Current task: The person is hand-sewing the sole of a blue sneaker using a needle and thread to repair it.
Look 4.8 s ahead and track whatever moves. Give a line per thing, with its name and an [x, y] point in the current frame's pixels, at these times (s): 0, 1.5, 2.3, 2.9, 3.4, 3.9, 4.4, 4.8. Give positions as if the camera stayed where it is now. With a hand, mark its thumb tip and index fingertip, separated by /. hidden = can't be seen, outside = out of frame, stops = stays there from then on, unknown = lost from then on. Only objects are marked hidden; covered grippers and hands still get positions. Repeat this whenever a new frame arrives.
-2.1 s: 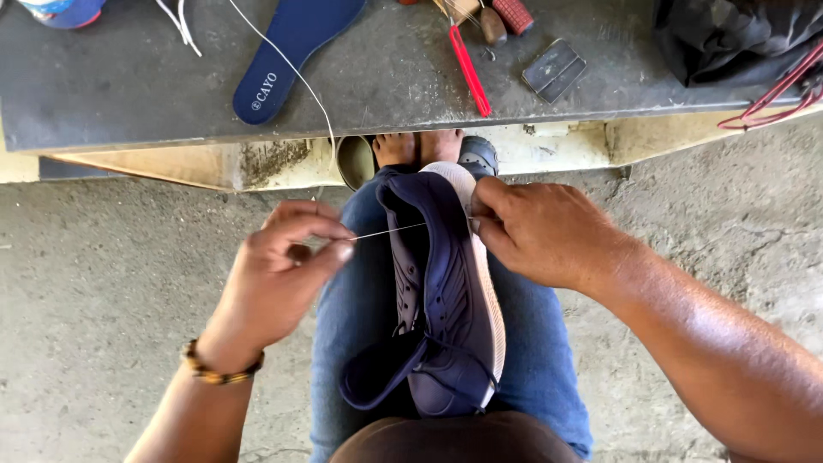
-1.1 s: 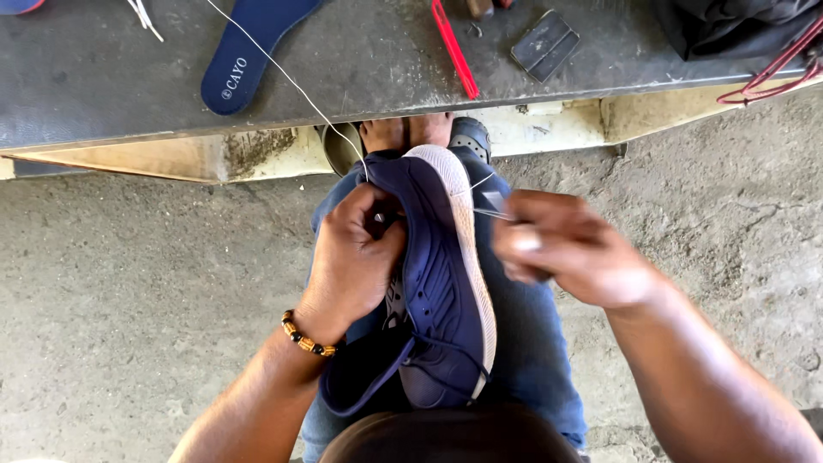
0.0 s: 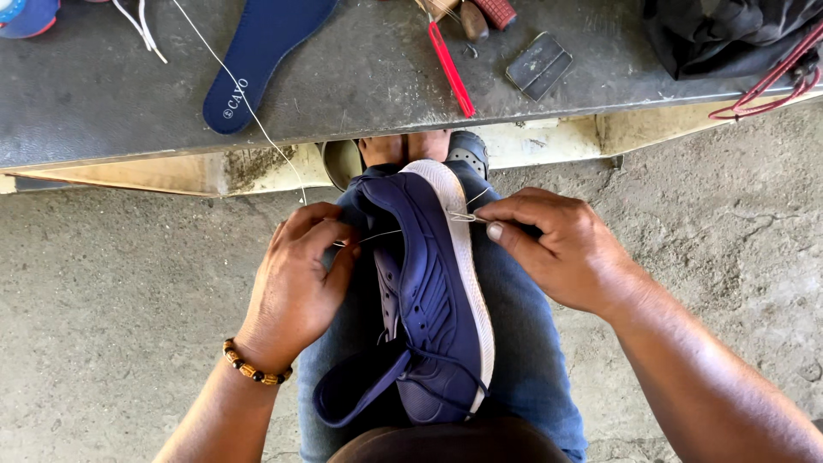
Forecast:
stitching awl with dark handle: [494, 224] hidden [584, 280] [474, 240] [515, 233] [489, 242] [469, 233] [447, 231]
white sewing thread: [360, 239] [386, 246] [499, 249] [336, 239] [317, 174] [330, 191] stops
left hand: [356, 250]/[354, 237] [314, 279]/[305, 306] [399, 263]/[394, 234] [308, 246]/[283, 274] [421, 254]/[402, 229] [420, 272]/[412, 260] [421, 273]/[405, 269] [419, 277]/[397, 275]
right hand: [494, 224]/[475, 215] outside [605, 244]/[588, 274] [443, 252]/[481, 248] [518, 254]/[494, 222] [494, 251]/[464, 223] [499, 248]/[461, 223] [485, 239]/[476, 242]

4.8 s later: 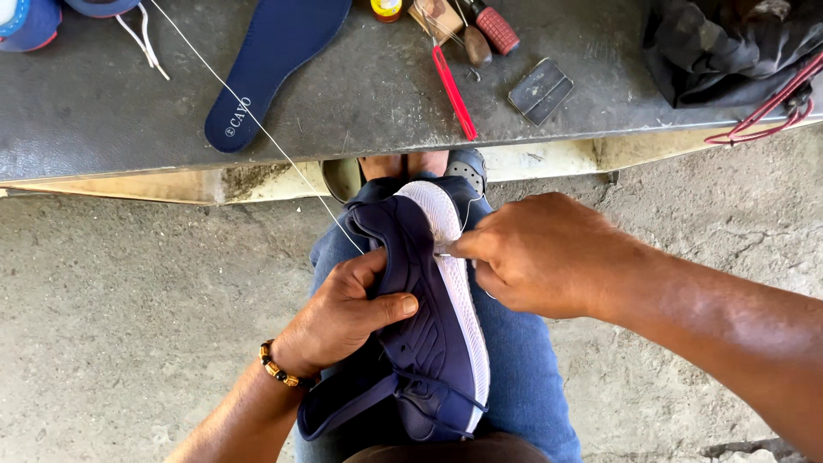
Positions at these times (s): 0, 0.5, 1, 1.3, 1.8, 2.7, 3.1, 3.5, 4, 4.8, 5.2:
stitching awl with dark handle: [446, 255] [444, 253] [457, 250] [467, 256] [491, 264] [537, 278] [497, 258] [493, 256] [495, 273] [498, 301] [496, 274]
white sewing thread: [329, 212] [329, 212] [327, 265] [367, 264] [324, 199] [355, 250] [310, 251] [345, 251] [402, 246] [491, 239] [491, 239]
left hand: [418, 301]/[396, 297] [415, 292]/[405, 262] [309, 270]/[308, 263] [363, 273]/[359, 266] [396, 263]/[408, 242] [317, 256]/[320, 223] [229, 246]/[221, 222] [364, 264]/[354, 199] [372, 275]/[373, 211] [391, 275]/[381, 220] [381, 277]/[373, 215]
right hand: [484, 264]/[475, 266] [458, 270]/[469, 261] [467, 260]/[471, 249] [476, 261]/[482, 262] [460, 259]/[470, 249] [528, 252]/[515, 271] [497, 261]/[483, 251] [492, 264]/[480, 256] unknown

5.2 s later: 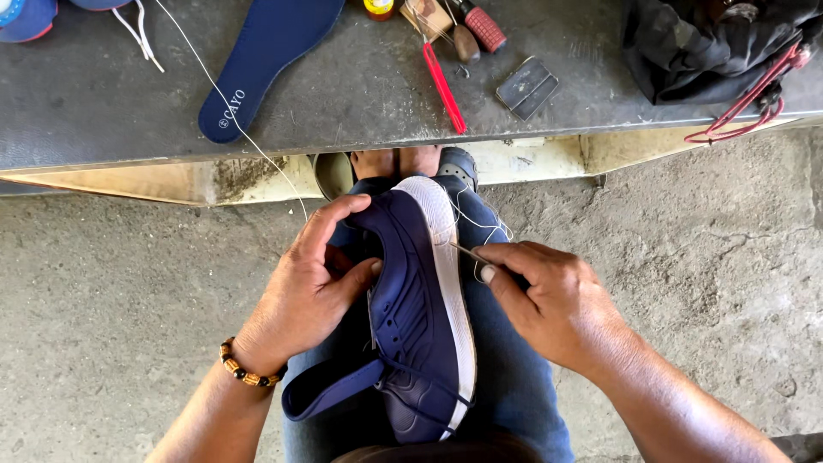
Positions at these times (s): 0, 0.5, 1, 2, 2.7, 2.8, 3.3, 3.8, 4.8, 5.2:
stitching awl with dark handle: [486, 261] [485, 259] [481, 270] [480, 263] [474, 271] [476, 272] [478, 263] [554, 262] [487, 255] [491, 263]
white sewing thread: [482, 225] [482, 225] [482, 225] [482, 225] [482, 225] [482, 225] [478, 226] [487, 239] [270, 230] [294, 216]
left hand: [374, 265]/[366, 202] [375, 271]/[366, 205] [377, 270]/[368, 203] [377, 275]/[368, 206] [368, 265]/[366, 201] [369, 267]/[366, 202] [371, 270]/[366, 203] [365, 270]/[356, 199] [352, 269]/[357, 241] [372, 263]/[351, 272]
right hand: [490, 274]/[476, 254] [481, 269]/[468, 255] [485, 282]/[471, 268] [478, 271]/[469, 257] [475, 278]/[465, 264] [480, 282]/[466, 269] [479, 271]/[466, 257] [545, 259]/[542, 256] [493, 262]/[481, 250] [495, 272]/[482, 263]

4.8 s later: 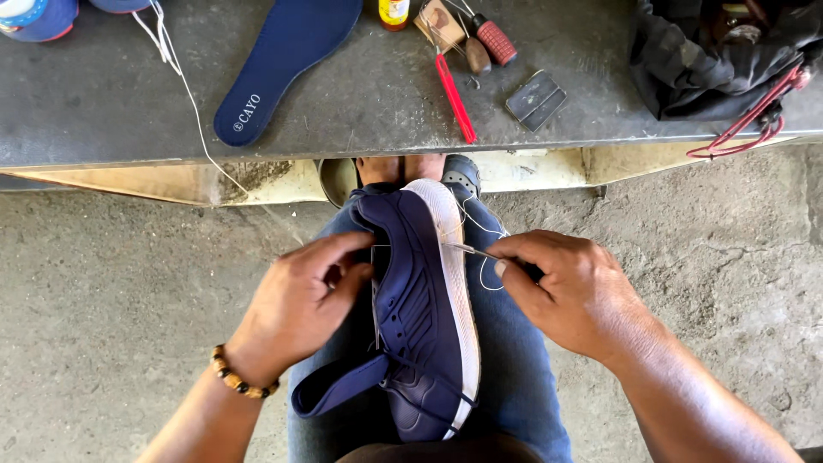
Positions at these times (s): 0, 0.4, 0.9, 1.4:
white sewing thread: [289, 229] [312, 216] [308, 218] [305, 220]
left hand: [366, 270]/[372, 243] [385, 265]/[365, 273] [377, 257]/[368, 266] [380, 262]/[374, 259]
right hand: [505, 267]/[493, 255] [507, 277]/[493, 268] [496, 277]/[482, 268] [501, 272]/[483, 263]

